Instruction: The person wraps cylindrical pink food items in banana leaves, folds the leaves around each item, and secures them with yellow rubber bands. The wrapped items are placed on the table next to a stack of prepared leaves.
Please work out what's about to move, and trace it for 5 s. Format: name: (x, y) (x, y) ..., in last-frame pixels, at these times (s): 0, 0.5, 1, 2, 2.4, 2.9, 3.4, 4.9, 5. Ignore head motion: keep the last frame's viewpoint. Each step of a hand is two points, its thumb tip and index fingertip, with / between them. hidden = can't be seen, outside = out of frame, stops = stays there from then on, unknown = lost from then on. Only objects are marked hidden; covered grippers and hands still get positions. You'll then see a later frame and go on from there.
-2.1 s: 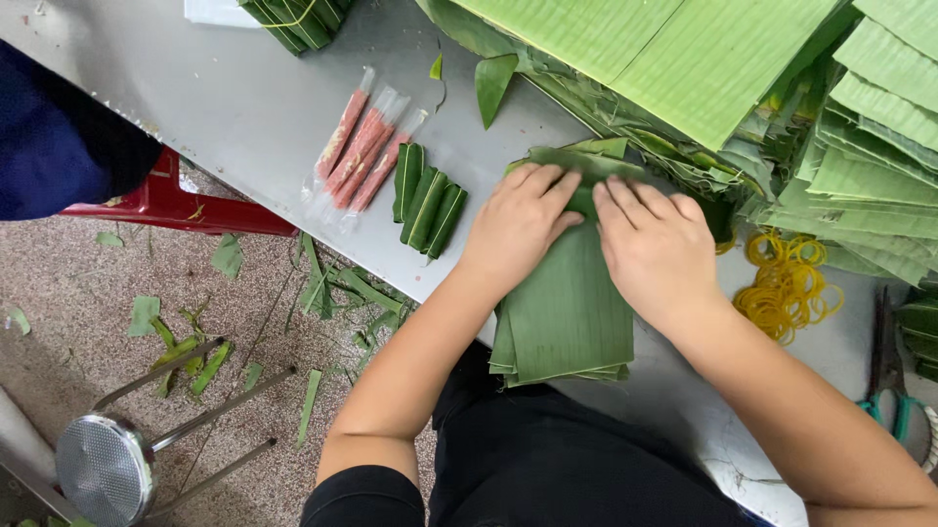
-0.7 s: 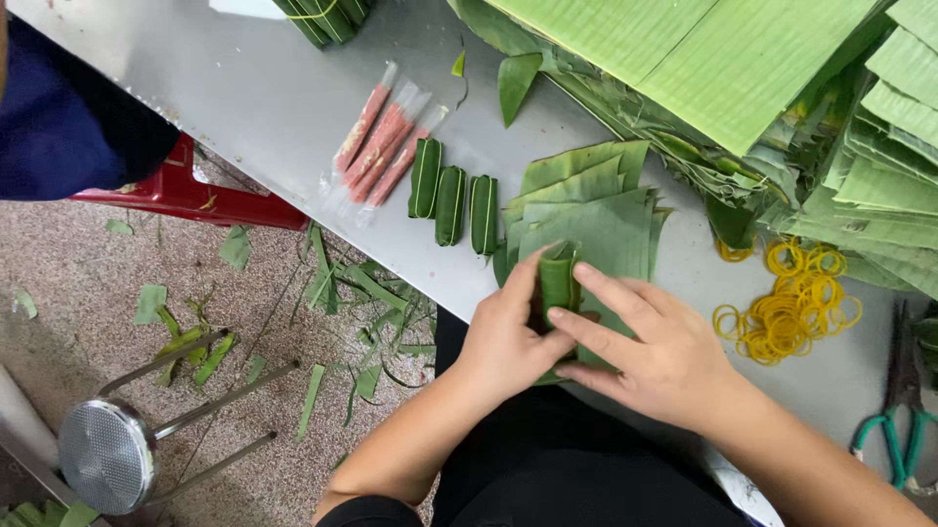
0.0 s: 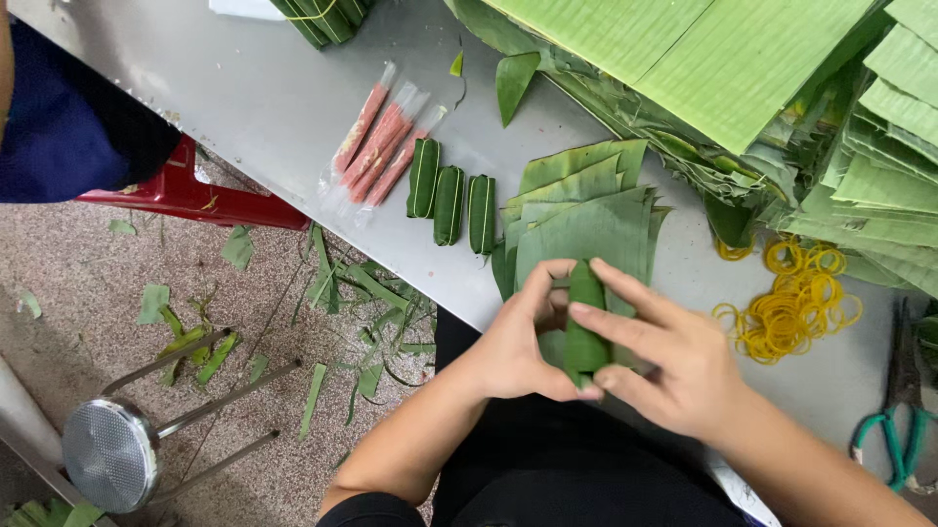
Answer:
rolled banana leaf parcel: (585, 322) (603, 366) (590, 327) (599, 327) (612, 356) (583, 331) (553, 296) (485, 245) (459, 203)
yellow rubber band: hidden hidden hidden hidden (772, 309) (594, 314) (528, 313) (492, 245) (486, 239)
left hand: (590, 386)/(590, 268) (556, 367)/(621, 333) (589, 401)/(580, 286) (607, 384)/(582, 271) (606, 425)/(601, 292) (583, 387)/(568, 269) (534, 323)/(570, 245) (488, 303)/(483, 206) (468, 273)/(477, 205)
right hand: (597, 367)/(587, 308) (579, 375)/(572, 351) (617, 340)/(613, 289) (727, 324)/(723, 300) (739, 304)/(748, 296) (619, 352)/(611, 348) (577, 390)/(580, 357) (625, 186)/(631, 162) (644, 134)/(662, 92)

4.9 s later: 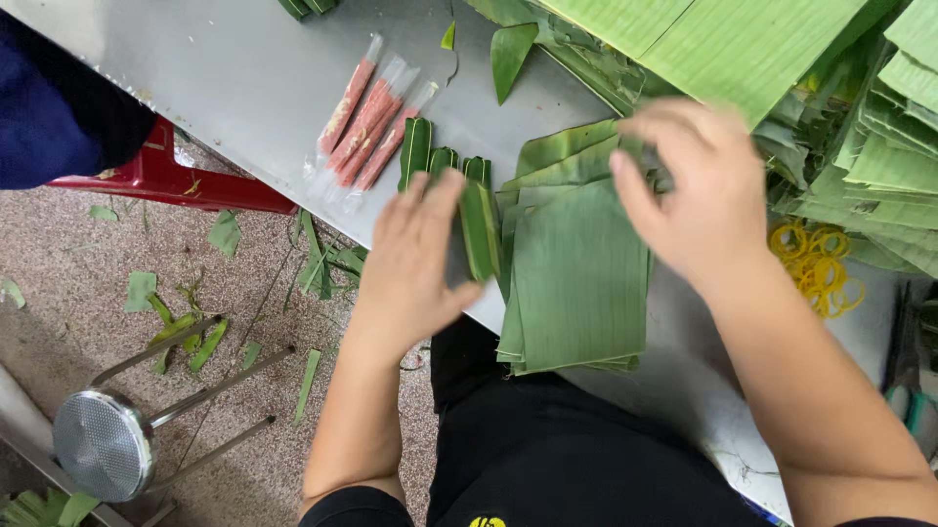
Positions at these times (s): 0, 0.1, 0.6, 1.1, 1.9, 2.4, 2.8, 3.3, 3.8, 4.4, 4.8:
rolled banana leaf parcel: (478, 230) (451, 186) stops
yellow rubber band: (485, 230) (479, 224) (447, 193) stops
banana leaf wrapper: (747, 47) (764, 38) (654, 81) (541, 140) (717, 157) (527, 174) (446, 219) (238, 288) (513, 331) (582, 352) (601, 339)
left hand: (482, 290)/(476, 189) (461, 260)/(469, 188) (492, 256)/(495, 186) (472, 240)/(471, 199) (408, 194)/(440, 170) (450, 213)/(456, 198) (470, 248)/(502, 226) (290, 260)/(316, 241) (458, 373)/(493, 349) (583, 338)/(589, 315) (594, 366)/(577, 340)
right hand: (624, 166)/(630, 141) (643, 111)/(664, 65) (789, 107)/(743, 81) (582, 343)/(565, 305) (664, 277)/(639, 304) (645, 258)/(623, 284) (551, 305)/(542, 322) (516, 305)/(524, 335) (515, 342)/(493, 264) (578, 350)/(587, 308) (617, 335)/(601, 294)

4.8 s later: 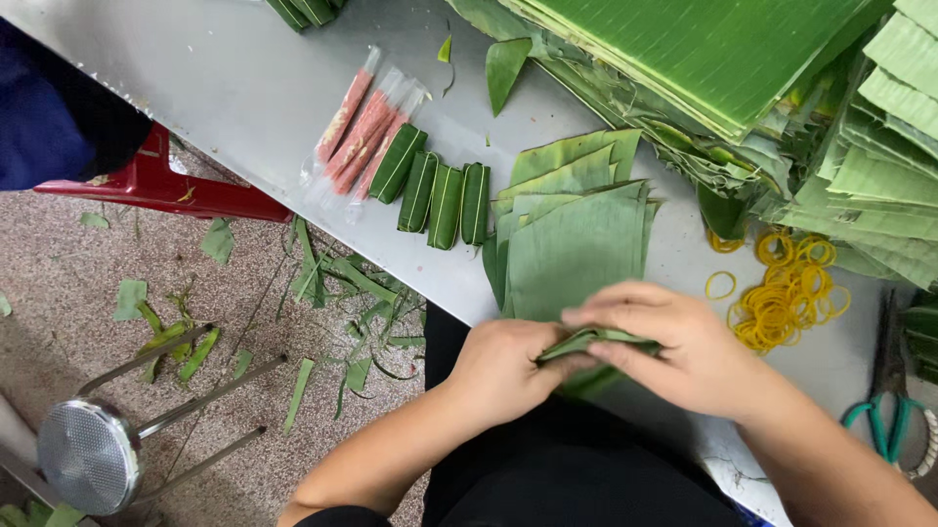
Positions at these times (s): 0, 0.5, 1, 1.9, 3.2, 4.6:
banana leaf wrapper: (594, 348) (574, 273) (575, 271) (580, 268) (565, 284) (567, 290)
pink food stick in plastic: (359, 133) (359, 133) (365, 128) (548, 312) hidden hidden
left hand: (587, 375)/(569, 349) (528, 365)/(517, 334) (361, 157)/(344, 142) (519, 301)/(536, 290) (557, 304)/(555, 275) (554, 321)/(554, 297)
right hand: (609, 343)/(592, 304) (564, 331)/(538, 297) (554, 341)/(535, 300) (607, 332)/(597, 328) (581, 304)/(581, 272) (580, 319)/(579, 285)

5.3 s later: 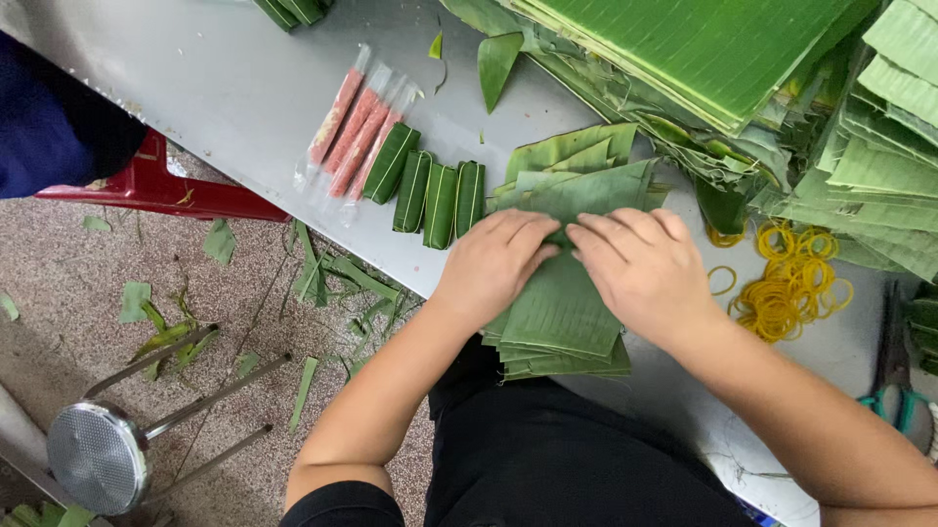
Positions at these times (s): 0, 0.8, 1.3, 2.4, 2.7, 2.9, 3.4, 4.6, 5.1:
banana leaf wrapper: (561, 237) (556, 312) (574, 318) (575, 359) (604, 364) (618, 346) (623, 351) (571, 324) (536, 289)
yellow rubber band: (721, 280) (721, 280) (721, 280) (721, 280) (721, 280) (721, 280) (721, 280) (582, 291) (563, 309)
left hand: (555, 254)/(553, 223) (569, 338)/(578, 285) (570, 367)/(558, 252) (576, 364)/(611, 359) (577, 412)/(602, 304) (588, 381)/(631, 312) (617, 402)/(623, 302) (562, 374)/(551, 267) (518, 322)/(545, 233)
right hand: (582, 256)/(575, 223) (583, 313)/(569, 241) (573, 372)/(571, 298) (568, 376)/(566, 342) (625, 320)/(602, 296) (636, 332)/(616, 318) (677, 314)/(665, 296) (610, 325)/(597, 325) (567, 384)/(580, 358)

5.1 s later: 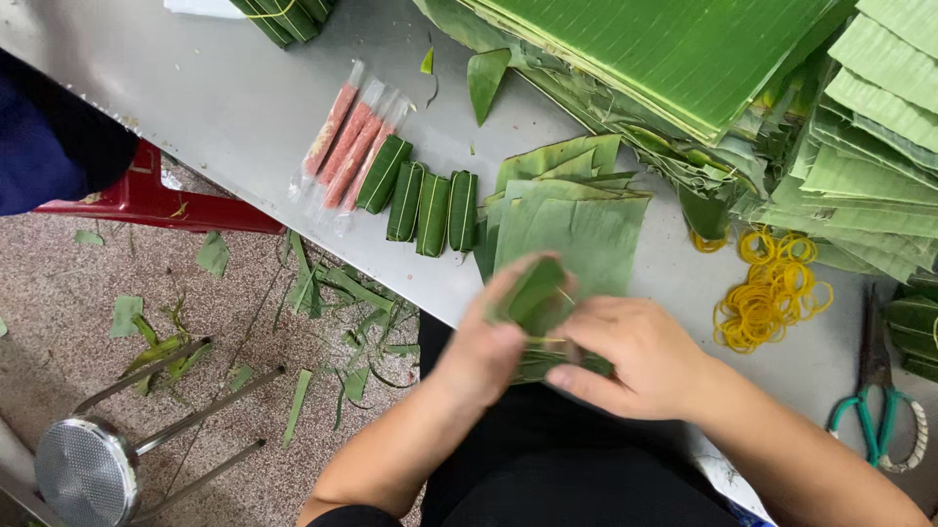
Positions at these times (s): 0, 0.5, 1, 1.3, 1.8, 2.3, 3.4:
banana leaf wrapper: (531, 296) (560, 345) (565, 334) (556, 384) (414, 203) stops
yellow rubber band: (557, 315) (590, 294) (578, 345) (559, 382) (416, 197) (420, 210) (420, 210)
banana leaf sheet: (696, 56) (696, 56) (696, 56) (696, 56) (690, 35) (646, 95) (515, 184)
left hand: (513, 328)/(538, 241) (577, 375)/(519, 301) (570, 395)/(571, 271) (533, 441)/(573, 311) (424, 277)/(427, 207) (511, 301)/(540, 239) (448, 254)/(477, 246)
right hand: (563, 389)/(574, 363) (581, 323)/(558, 266) (590, 336)/(561, 288) (597, 325)/(581, 331) (678, 103)/(694, 67) (699, 227)/(708, 188) (568, 323)/(560, 338)

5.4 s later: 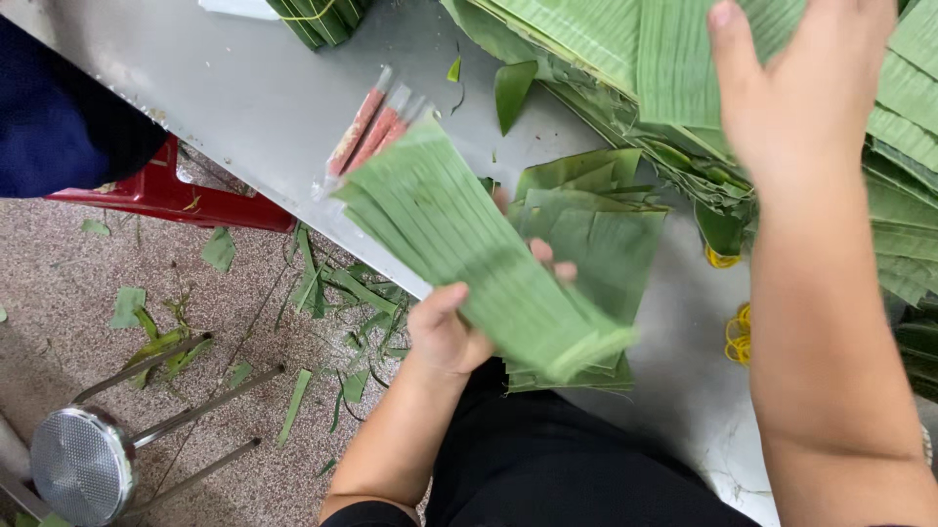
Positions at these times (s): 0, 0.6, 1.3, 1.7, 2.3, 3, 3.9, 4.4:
banana leaf sheet: (476, 256) (567, 333) (591, 330) (569, 279) (569, 282) (574, 289) stops
pink food stick in plastic: (380, 161) (380, 161) (380, 161) (380, 161) (388, 148) (503, 279) (573, 311) (571, 308)
left hand: (468, 292)/(516, 213) (519, 279)/(564, 290) (571, 380)/(579, 330) (562, 372)/(551, 344) (381, 169)/(371, 172) (504, 289)/(511, 254) (528, 311)/(517, 322) (549, 350)/(553, 311)

